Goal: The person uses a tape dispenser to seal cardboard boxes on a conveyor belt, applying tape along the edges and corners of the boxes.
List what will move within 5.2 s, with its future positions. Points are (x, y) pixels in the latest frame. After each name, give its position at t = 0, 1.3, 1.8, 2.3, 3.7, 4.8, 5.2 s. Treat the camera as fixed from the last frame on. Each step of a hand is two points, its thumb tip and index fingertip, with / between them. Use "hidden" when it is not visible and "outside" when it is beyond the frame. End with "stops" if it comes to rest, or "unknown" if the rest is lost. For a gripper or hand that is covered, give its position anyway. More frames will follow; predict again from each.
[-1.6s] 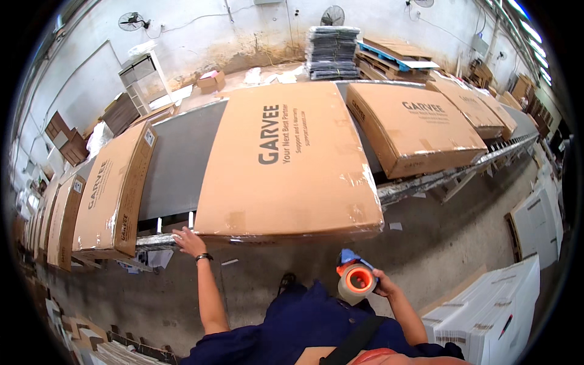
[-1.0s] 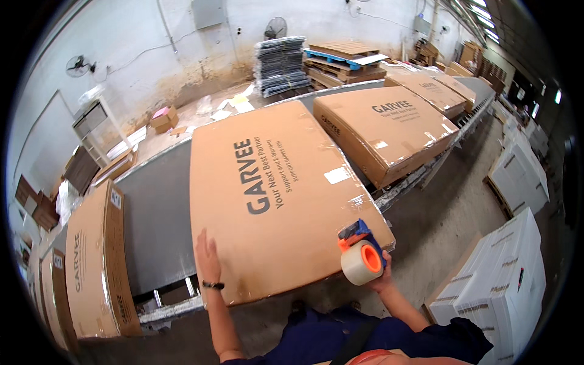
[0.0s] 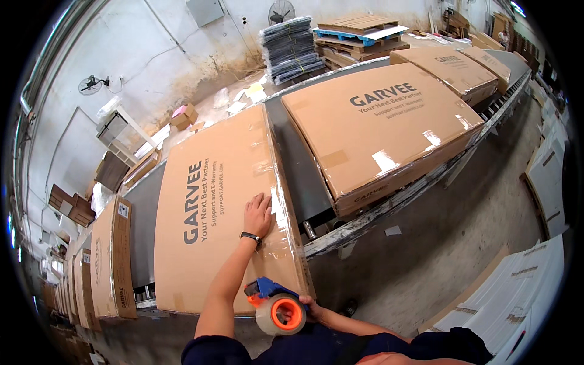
blue and orange tape dispenser: (276, 308) (452, 206) (442, 132) (450, 161) (482, 91) (459, 177) (479, 208)
left hand: (270, 209)/(269, 197) (401, 163)/(392, 142) (420, 171)/(412, 145) (421, 169)/(411, 145) (456, 150)/(450, 129) (451, 149)/(447, 130) (456, 147)/(461, 133)
right hand: (305, 297)/(284, 306) (469, 202)/(456, 200) (445, 129)/(440, 119) (451, 171)/(449, 160) (487, 103)/(486, 94) (458, 182)/(457, 175) (480, 211)/(479, 206)

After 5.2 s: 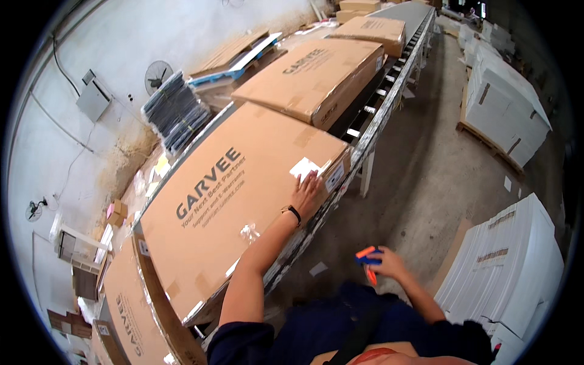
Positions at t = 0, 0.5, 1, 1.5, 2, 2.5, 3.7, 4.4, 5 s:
blue and orange tape dispenser: (369, 262) (397, 277) (340, 283) (188, 289) (196, 285) (239, 315) (398, 130) (353, 160) (333, 188)
large GARVEE cardboard box: (235, 205) (235, 205) (225, 206) (216, 220) (211, 223) (221, 219) (239, 207) (240, 205) (243, 209)
left hand: (313, 199)/(314, 178) (324, 233)/(318, 214) (216, 311)/(204, 302) (205, 317)/(187, 302) (207, 315)/(187, 302) (208, 316)/(185, 302) (236, 292)/(225, 264) (238, 290)/(225, 265) (239, 293)/(231, 271)
right hand: (368, 268)/(370, 256) (397, 278)/(402, 267) (345, 281)/(341, 269) (190, 296)/(188, 268) (191, 286)/(196, 274) (233, 318)/(239, 308) (409, 127)/(400, 127) (362, 151)/(362, 148) (339, 179)/(341, 176)

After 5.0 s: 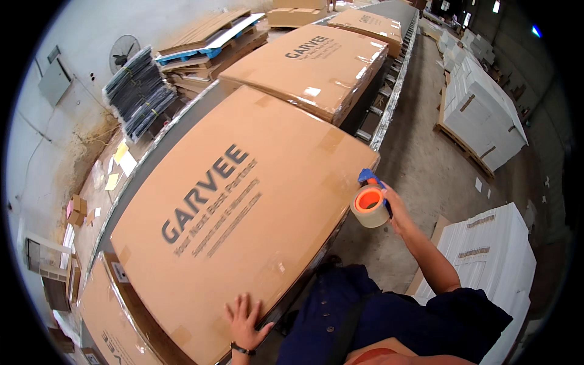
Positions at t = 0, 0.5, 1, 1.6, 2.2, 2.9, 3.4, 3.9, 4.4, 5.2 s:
blue and orange tape dispenser: (370, 200) (275, 333) outside outside (358, 334) (418, 271) (436, 218) (436, 195) (423, 156) (364, 141)
large GARVEE cardboard box: (239, 214) (238, 216) (238, 216) (238, 216) (238, 216) (238, 216) (238, 216) (231, 207) (223, 215) (223, 215)
left hand: (269, 323)/(254, 301) (176, 346)/(171, 334) (183, 342)/(190, 333) (160, 355)/(157, 343) (218, 346)/(190, 337) (307, 258)/(287, 237) (362, 171)/(341, 144) (384, 169)/(372, 170) (335, 171)/(331, 152) (247, 290)/(237, 311)
right hand: (382, 193)/(376, 186) (287, 332)/(283, 320) outside outside (386, 330)/(362, 329) (437, 272)/(419, 267) (452, 222)/(438, 214) (452, 198)/(437, 192) (431, 167)/(425, 161) (376, 132)/(357, 150)

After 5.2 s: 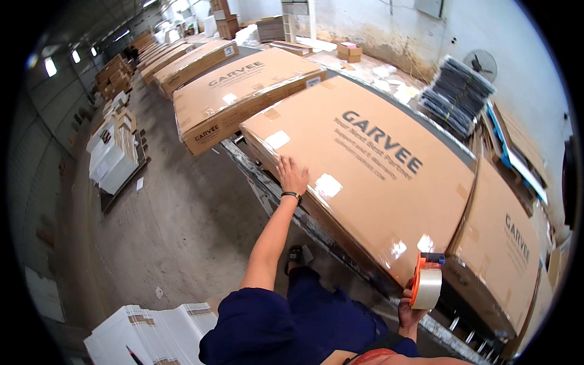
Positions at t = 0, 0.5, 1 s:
blue and orange tape dispenser: (427, 281) (410, 252) (404, 245)
large GARVEE cardboard box: (365, 169) (371, 176) (363, 187)
left hand: (306, 168)/(290, 157) (262, 123)/(257, 120) (258, 119)/(252, 127)
right hand: (435, 294)/(420, 274) (423, 260)/(412, 252) (420, 261)/(408, 242)

